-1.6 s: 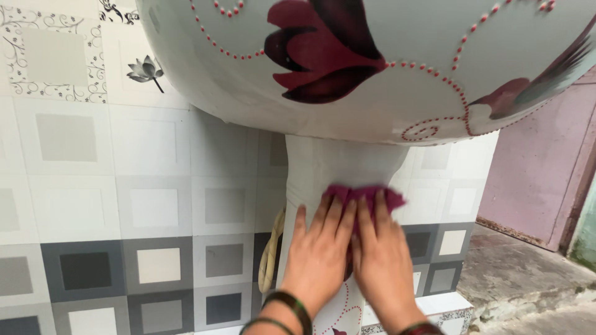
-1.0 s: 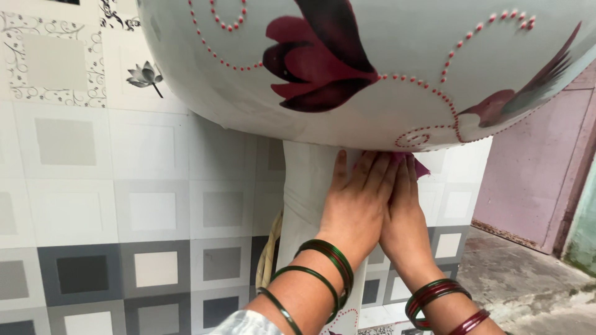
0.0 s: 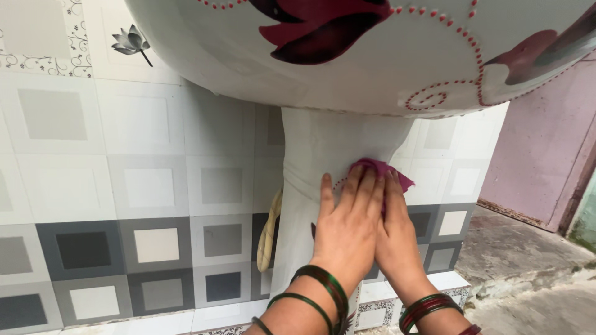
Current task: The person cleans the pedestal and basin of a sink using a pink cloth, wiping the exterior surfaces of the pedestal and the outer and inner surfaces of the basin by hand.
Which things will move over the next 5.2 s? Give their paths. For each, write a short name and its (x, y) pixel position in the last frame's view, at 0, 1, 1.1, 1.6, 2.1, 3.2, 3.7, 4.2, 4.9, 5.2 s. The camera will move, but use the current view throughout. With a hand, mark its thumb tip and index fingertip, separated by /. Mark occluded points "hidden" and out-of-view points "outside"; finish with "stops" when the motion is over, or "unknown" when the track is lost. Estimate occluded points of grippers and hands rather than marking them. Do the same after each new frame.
pink cloth: (380, 177) (356, 231) (353, 248) (352, 245) (357, 226) (356, 177) (357, 171) (355, 185) (351, 208) (349, 228)
left hand: (367, 225)/(375, 177) (338, 279)/(344, 235) (336, 297)/(344, 249) (334, 294)/(334, 250) (343, 269)/(350, 229) (344, 223)/(340, 185) (340, 216)/(344, 177) (338, 227)/(343, 188) (340, 247)/(342, 211) (343, 264)/(339, 231)
right hand: (370, 204)/(386, 171) (349, 268)/(360, 227) (348, 284)/(359, 244) (345, 280)/(350, 240) (354, 263)/(367, 226) (353, 213)/(354, 174) (357, 206)/(362, 169) (352, 219)/(357, 180) (350, 242)/(356, 204) (346, 260)/(351, 222)

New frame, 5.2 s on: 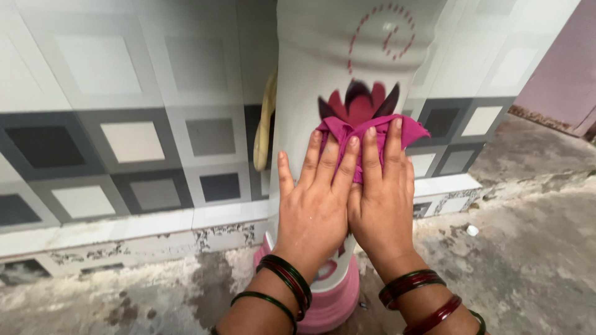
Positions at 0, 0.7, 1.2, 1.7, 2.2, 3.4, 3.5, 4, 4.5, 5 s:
pink cloth: (367, 136) (357, 189) (369, 148) (352, 183) (326, 195) (360, 234) (363, 234) (361, 218) (360, 191) (359, 192)
left hand: (353, 183)/(354, 139) (347, 225)/(349, 185) (360, 192)/(362, 152) (327, 237)/(336, 185) (321, 243)/(307, 200) (350, 274)/(359, 236) (356, 268)/(362, 239) (329, 213)/(324, 209) (346, 211)/(347, 181) (348, 205)/(355, 182)
right hand: (357, 178)/(371, 128) (350, 216)/(364, 178) (358, 184)/(380, 142) (339, 216)/(352, 174) (322, 227)/(314, 193) (361, 260)/(371, 229) (366, 257)/(371, 244) (405, 206)/(405, 200) (365, 209)/(371, 198) (372, 197)/(373, 182)

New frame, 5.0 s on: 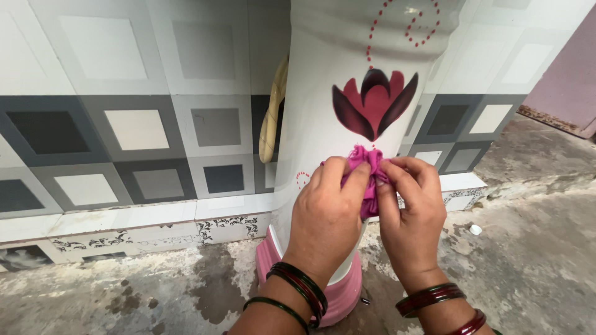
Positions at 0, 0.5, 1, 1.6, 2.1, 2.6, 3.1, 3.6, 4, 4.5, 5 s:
pink cloth: (369, 177) (345, 242) (372, 179) (353, 176) (351, 241) (367, 201) (364, 244) (367, 235) (351, 267) (345, 238) (333, 262)
left hand: (358, 191)/(366, 165) (339, 251)/(346, 232) (357, 194)/(368, 172) (337, 190)/(349, 174) (338, 267)/(343, 246) (356, 214)/(366, 197) (354, 257)/(362, 242) (357, 251)/(359, 242) (344, 277)/(345, 273) (332, 243)/(336, 240) (318, 266)/(321, 264)
right hand: (382, 182)/(384, 166) (350, 252)/(351, 232) (381, 192)/(381, 173) (368, 192)/(364, 171) (358, 250)/(357, 233) (379, 213)/(380, 194) (370, 247)/(371, 237) (374, 242)/(372, 229) (359, 271)/(358, 262) (356, 242)/(353, 228) (339, 272)/(332, 258)

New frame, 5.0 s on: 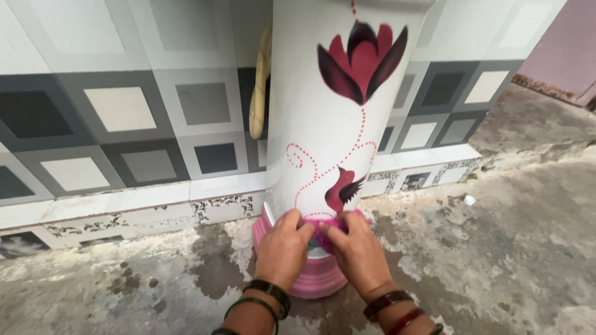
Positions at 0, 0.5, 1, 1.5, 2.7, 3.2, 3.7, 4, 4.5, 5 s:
pink cloth: (322, 229) (317, 217) (314, 231) (318, 238) (324, 237) (310, 227) (309, 248) (314, 228) (332, 189) (361, 164)
left hand: (307, 233)/(310, 232) (303, 218)/(308, 214) (295, 235)/(301, 232) (295, 244)/(300, 243) (305, 243)/(307, 241) (290, 224)/(292, 222) (292, 247)/(297, 241) (307, 234)/(309, 231) (307, 213)/(308, 196) (304, 218)/(304, 185)
right hand: (328, 239)/(321, 225) (330, 220)/(320, 208) (322, 239)/(316, 230) (329, 254)/(322, 247) (337, 244)/(330, 234) (327, 231)/(316, 217) (324, 260)/(312, 249) (326, 232)/(322, 210) (340, 210)/(331, 189) (359, 173)/(354, 156)

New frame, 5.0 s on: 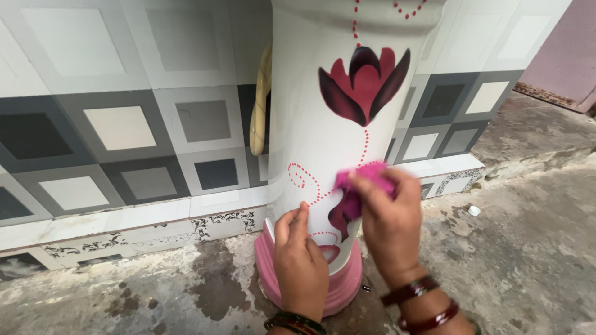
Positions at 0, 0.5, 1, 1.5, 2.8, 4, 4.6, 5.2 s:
pink cloth: (363, 183) (339, 208) (361, 196) (354, 225) (349, 221) (345, 247) (336, 260) (349, 224)
left hand: (305, 239)/(304, 205) (306, 245)/(302, 208) (309, 255)/(317, 246) (329, 247)/(319, 203) (313, 253)/(322, 208) (311, 255)/(324, 213) (309, 254)/(324, 216) (319, 266)/(322, 227)
right hand: (362, 192)/(356, 175) (344, 217)/(331, 196) (358, 210)/(350, 194) (355, 251)/(335, 219) (358, 218)/(377, 188) (348, 250)/(365, 223) (333, 270)/(355, 244) (331, 244)/(350, 208)

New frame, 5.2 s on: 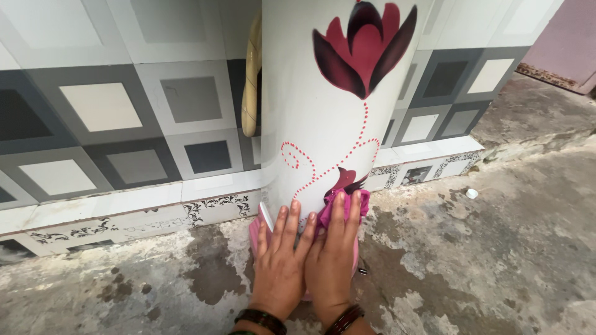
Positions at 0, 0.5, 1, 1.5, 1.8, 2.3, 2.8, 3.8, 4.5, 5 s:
pink cloth: (343, 207) (336, 219) (338, 203) (348, 194) (338, 246) (316, 258) (317, 251) (304, 268) (323, 260) (321, 269)
left hand: (311, 250)/(314, 211) (300, 255)/(309, 220) (300, 257)/(310, 220) (301, 269)/(311, 222) (312, 274)/(315, 227) (300, 267)/(302, 241) (299, 263)/(304, 238) (290, 268)/(293, 258) (313, 260)/(314, 252) (309, 286)/(309, 267)
right hand: (324, 227)/(343, 191) (322, 247)/(319, 211) (328, 230)/(307, 202) (339, 216)/(326, 187) (345, 256)/(344, 226) (322, 270)/(318, 241) (327, 259)/(314, 243) (311, 274)/(302, 262) (329, 262)/(325, 250) (315, 292)/(322, 264)

